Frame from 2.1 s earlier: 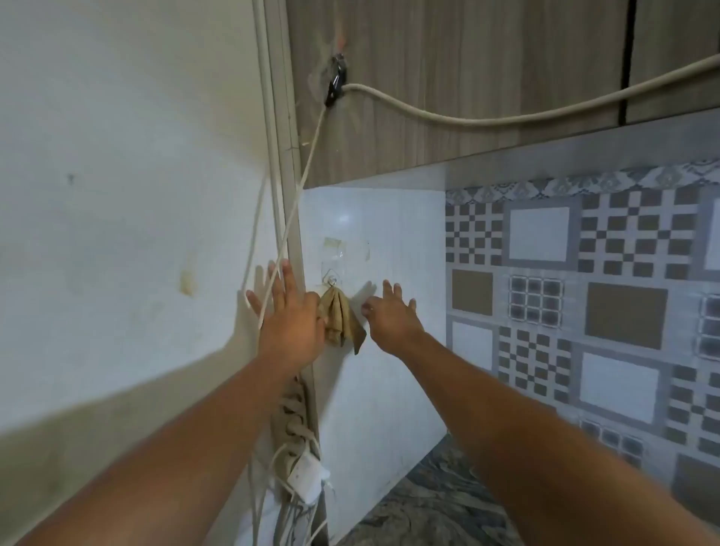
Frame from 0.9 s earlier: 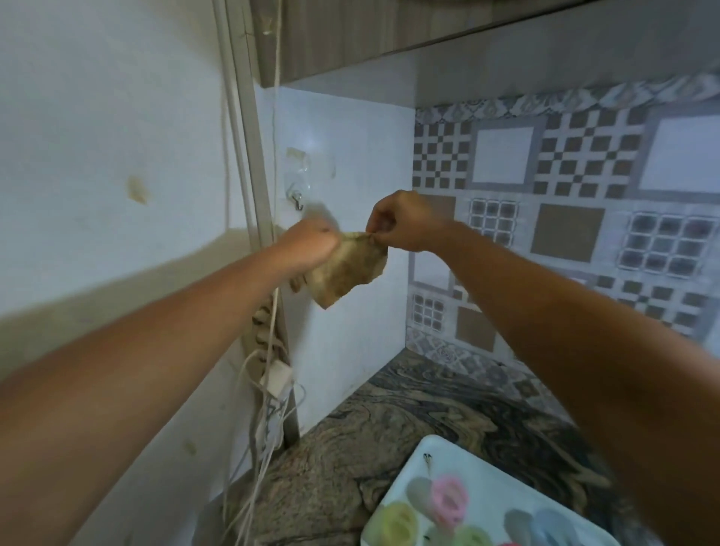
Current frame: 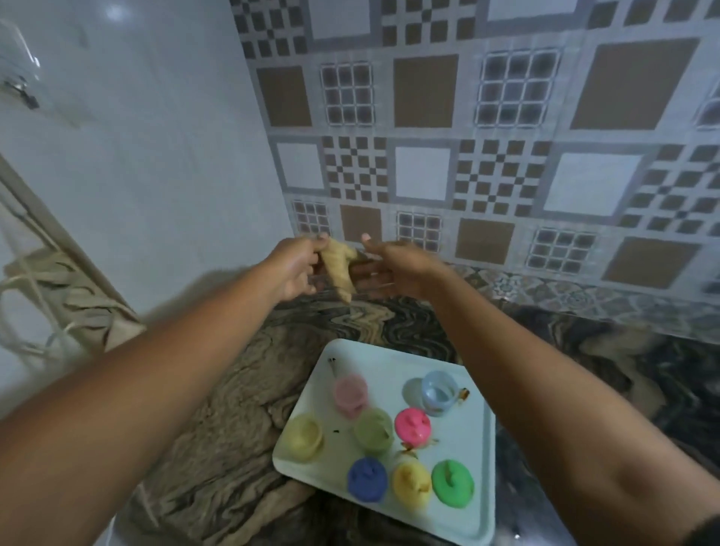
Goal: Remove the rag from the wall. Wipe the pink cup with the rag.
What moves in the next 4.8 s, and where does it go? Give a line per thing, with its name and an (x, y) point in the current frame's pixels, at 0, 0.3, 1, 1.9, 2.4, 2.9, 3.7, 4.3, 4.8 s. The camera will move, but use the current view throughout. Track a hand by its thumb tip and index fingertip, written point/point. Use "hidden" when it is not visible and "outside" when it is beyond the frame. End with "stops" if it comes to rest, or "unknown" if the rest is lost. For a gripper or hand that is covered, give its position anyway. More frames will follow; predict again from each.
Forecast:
tan rag: (339, 267) (350, 274) (345, 300) (398, 348) (392, 343) (365, 303) (385, 291) (379, 282) (383, 280)
translucent pink cup: (351, 395) (351, 395) (351, 395) (352, 396) (350, 365) (341, 306) (359, 292) stops
left hand: (330, 240)/(334, 247) (331, 254)/(338, 258) (325, 289)/(325, 276) (337, 399)/(354, 382) (335, 367)/(343, 361) (335, 283)/(343, 272) (338, 268)/(345, 263) (347, 268)/(353, 267) (350, 265)/(355, 262)
right hand: (361, 239)/(360, 260) (364, 260)/(365, 261) (358, 289)/(364, 272) (404, 344)/(399, 345) (401, 323)/(392, 340) (323, 336)/(346, 305) (348, 327)/(360, 313) (347, 314)/(389, 277) (351, 315)/(390, 275)

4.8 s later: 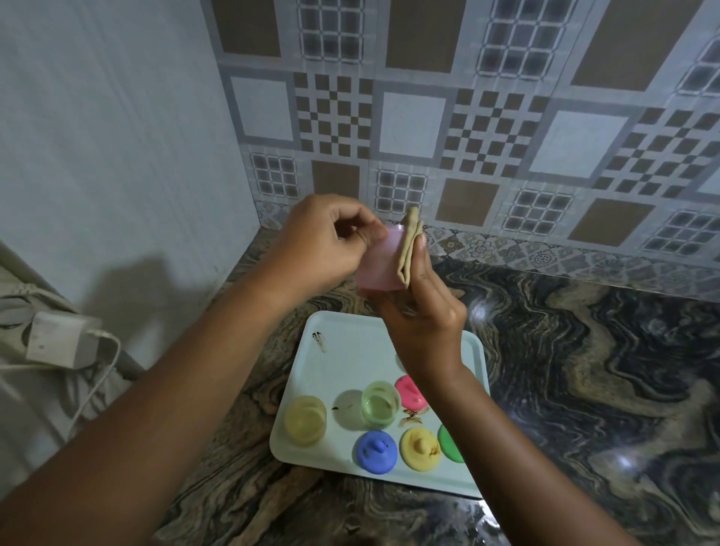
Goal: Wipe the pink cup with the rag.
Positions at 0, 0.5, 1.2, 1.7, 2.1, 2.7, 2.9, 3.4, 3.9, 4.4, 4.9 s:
tan rag: (409, 245) (410, 248) (417, 242) (406, 242) (411, 246) (409, 242) (425, 240) (430, 237) (423, 242) (403, 244) (339, 280)
translucent pink cup: (380, 259) (381, 263) (384, 253) (375, 254) (379, 250) (381, 251) (388, 238) (391, 232) (385, 237) (375, 256) (314, 267)
left hand: (382, 229)/(386, 226) (386, 227)/(386, 217) (376, 219)/(381, 215) (371, 224)/(376, 222) (369, 227)/(371, 222) (383, 219)/(387, 206) (360, 206)/(372, 191) (365, 205)/(374, 192) (362, 209)/(377, 198) (380, 226)/(383, 216) (310, 260)/(308, 255)
right hand: (371, 287)/(418, 240) (372, 282)/(414, 241) (380, 281)/(419, 239) (366, 284)/(416, 234) (374, 278)/(413, 240) (370, 274)/(417, 230) (384, 274)/(404, 259) (382, 278)/(404, 275) (382, 278)/(404, 277) (367, 285)/(403, 236) (342, 306)/(347, 273)

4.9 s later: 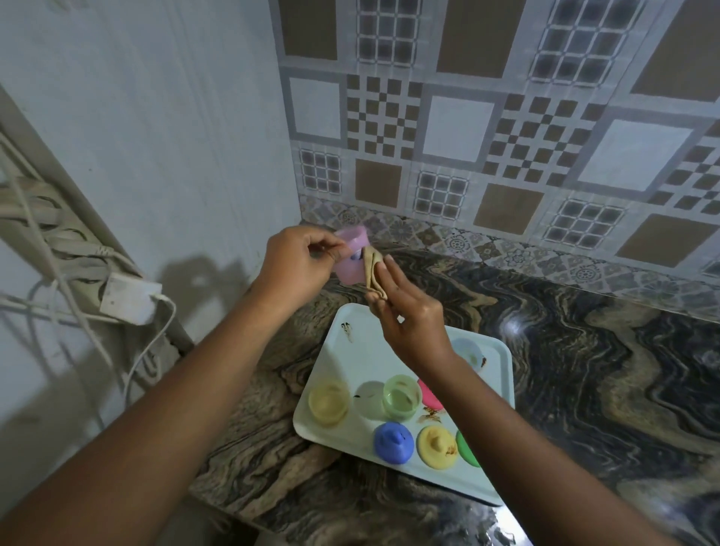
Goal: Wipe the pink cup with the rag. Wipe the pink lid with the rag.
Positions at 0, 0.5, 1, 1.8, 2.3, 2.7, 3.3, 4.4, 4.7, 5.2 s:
tan rag: (372, 270) (332, 282) (332, 275) (463, 365) (478, 390) (497, 395) (427, 369) (401, 314) (402, 307) (406, 302)
translucent pink cup: (351, 254) (293, 294) (288, 298) stops
bright pink lid: (429, 396) (429, 396) (429, 396) (429, 396) (447, 395) (471, 368) (417, 339) (380, 316) (388, 325) (392, 327)
left hand: (348, 248)/(346, 243) (297, 296)/(293, 295) (298, 308)/(294, 299) (442, 370)/(443, 359) (426, 384)/(434, 386) (459, 367)/(462, 354) (422, 343)/(408, 318) (377, 327)/(366, 298) (374, 329)/(377, 307) (375, 336)/(377, 298)
right hand: (373, 294)/(381, 264) (334, 292)/(337, 281) (332, 285)/(336, 278) (472, 350)/(460, 368) (484, 387)/(473, 384) (508, 386)/(492, 393) (441, 357)/(424, 345) (403, 335)/(400, 313) (410, 321)/(405, 305) (415, 322)/(404, 310)

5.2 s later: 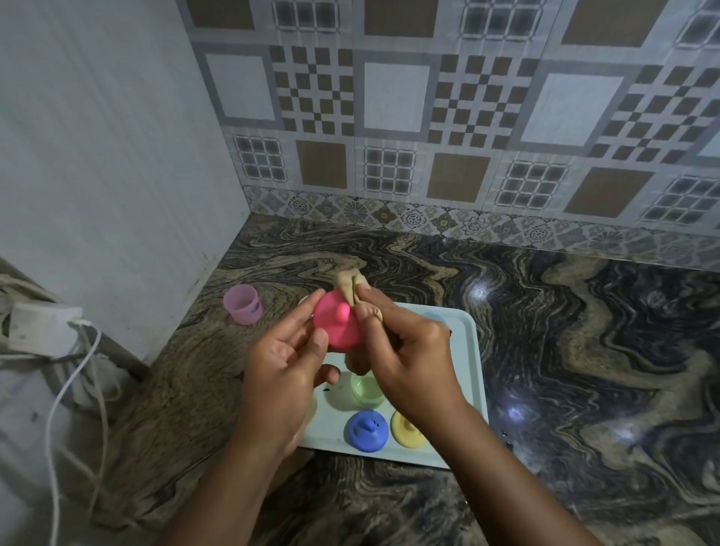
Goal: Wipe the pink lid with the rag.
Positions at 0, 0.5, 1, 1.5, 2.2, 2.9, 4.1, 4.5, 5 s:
tan rag: (353, 290) (340, 293) (338, 283) (342, 282) (344, 300) (342, 301) (350, 278) (353, 293) (338, 314)
bright pink lid: (338, 321) (315, 304) (318, 304) (325, 307) (317, 300) (315, 302) (338, 307) (329, 310) (318, 310)
left hand: (325, 332)/(322, 290) (322, 319)/(299, 283) (319, 313)/(298, 283) (330, 320)/(309, 284) (309, 310)/(300, 284) (301, 303)/(302, 282) (330, 317)/(320, 283) (325, 315)/(316, 279) (299, 314)/(301, 288)
right hand: (364, 312)/(352, 300) (342, 321)/(337, 293) (348, 294)/(330, 290) (352, 291)/(337, 287) (355, 303)/(345, 279) (351, 307)/(341, 282) (368, 284)/(346, 288) (360, 299)/(347, 287) (345, 308)/(330, 304)

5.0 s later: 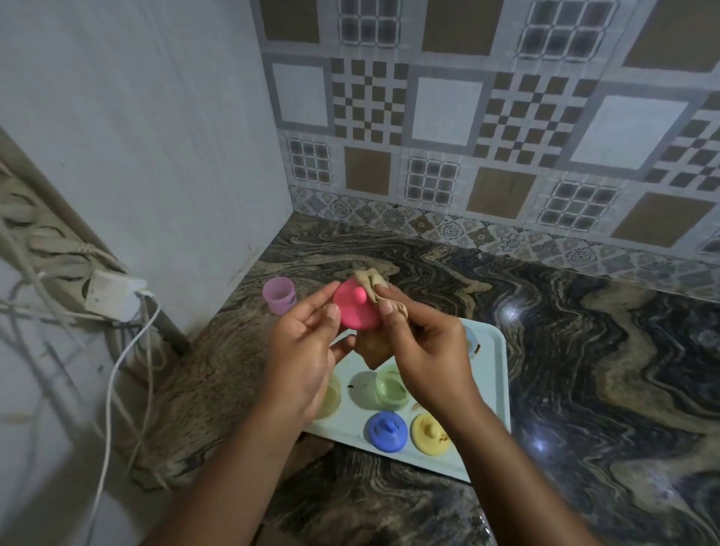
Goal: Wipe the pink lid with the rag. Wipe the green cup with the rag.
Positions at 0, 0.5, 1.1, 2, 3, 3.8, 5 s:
tan rag: (376, 310) (359, 293) (322, 298) (308, 265) (329, 272) (418, 366) (448, 314)
bright pink lid: (357, 304) (355, 325) (279, 316) (279, 287) stops
translucent green cup: (390, 388) (390, 388) (390, 388) (390, 388) (390, 388) (395, 384) (408, 307)
left hand: (338, 306)/(342, 282) (342, 317)/(344, 303) (271, 311)/(269, 297) (275, 284)/(275, 275) (291, 260)/(285, 250) (383, 397)/(389, 388) (389, 281)/(400, 271)
right hand: (382, 304)/(370, 299) (371, 304)/(355, 299) (325, 295)/(321, 287) (306, 275)/(306, 268) (329, 262)/(324, 259) (426, 356)/(423, 353) (396, 358)/(416, 331)

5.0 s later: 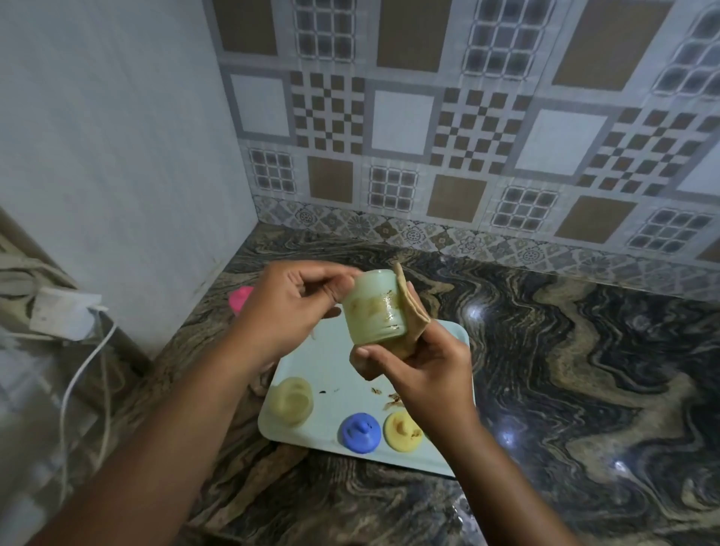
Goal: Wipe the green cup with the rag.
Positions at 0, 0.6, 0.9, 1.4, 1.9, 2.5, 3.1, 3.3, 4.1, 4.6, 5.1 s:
tan rag: (411, 310) (408, 313) (402, 307) (413, 299) (419, 300) (422, 294) (410, 295) (415, 293) (417, 292) (409, 286) (418, 279)
translucent green cup: (374, 306) (372, 308) (371, 311) (377, 302) (382, 298) (386, 294) (378, 297) (385, 299) (385, 297) (377, 287) (384, 278)
left hand: (353, 280)/(363, 271) (348, 284)/(356, 277) (366, 280)/(369, 272) (373, 266)/(379, 256) (372, 263)/(379, 258) (369, 266)/(375, 260) (380, 270)/(379, 267) (390, 264)/(390, 260) (385, 271)/(387, 264) (379, 258)/(380, 257) (373, 255)/(372, 248)
right hand: (363, 355)/(381, 328) (370, 355)/(376, 345) (359, 339)/(400, 293) (367, 329)/(398, 297) (372, 331)/(387, 317) (374, 323)/(404, 293) (361, 326)/(399, 283) (370, 322)/(407, 285) (367, 323)/(410, 278) (361, 315)/(399, 280) (369, 308)/(410, 269)

